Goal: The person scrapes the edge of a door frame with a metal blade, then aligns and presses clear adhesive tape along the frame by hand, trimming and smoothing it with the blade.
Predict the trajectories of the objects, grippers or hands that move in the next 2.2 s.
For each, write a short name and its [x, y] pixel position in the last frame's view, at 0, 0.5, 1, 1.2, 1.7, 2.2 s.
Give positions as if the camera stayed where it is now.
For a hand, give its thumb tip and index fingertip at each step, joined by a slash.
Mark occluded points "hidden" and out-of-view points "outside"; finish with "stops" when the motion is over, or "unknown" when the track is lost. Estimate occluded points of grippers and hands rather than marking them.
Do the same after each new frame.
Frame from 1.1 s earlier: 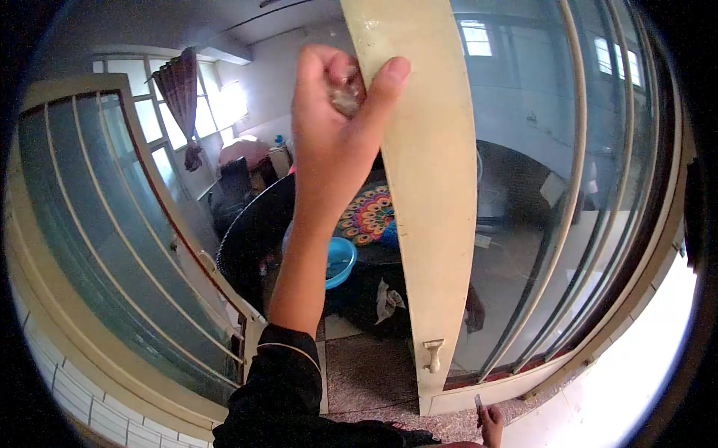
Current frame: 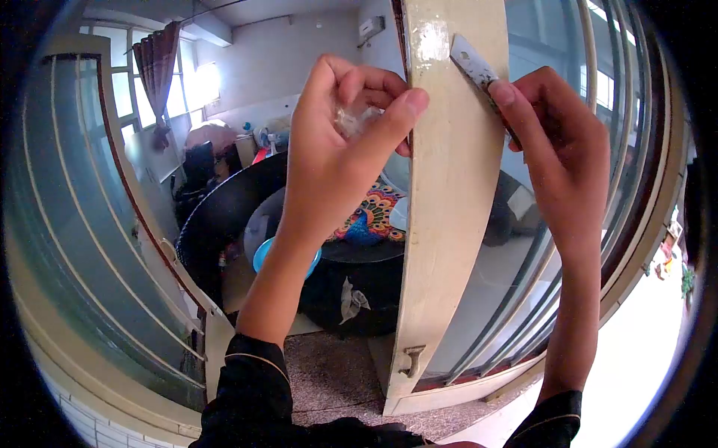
flat metal blade: [482, 76] [460, 69] [518, 102] [530, 151] [551, 182] [504, 142]
crumpled wad of clear tape: [357, 121] [359, 122] [322, 90] [376, 75] [363, 41] [350, 8]
left hand: [421, 99]/[362, 100] [423, 100]/[366, 103] [400, 60]/[365, 70] [423, 30]/[392, 24] [446, 67]/[435, 58] [389, 14]/outside
right hand: [501, 94]/[506, 115] [480, 81]/[489, 99] [543, 124]/[544, 116] [552, 142]/[545, 122] [564, 172]/[572, 142] [519, 133]/[522, 115]

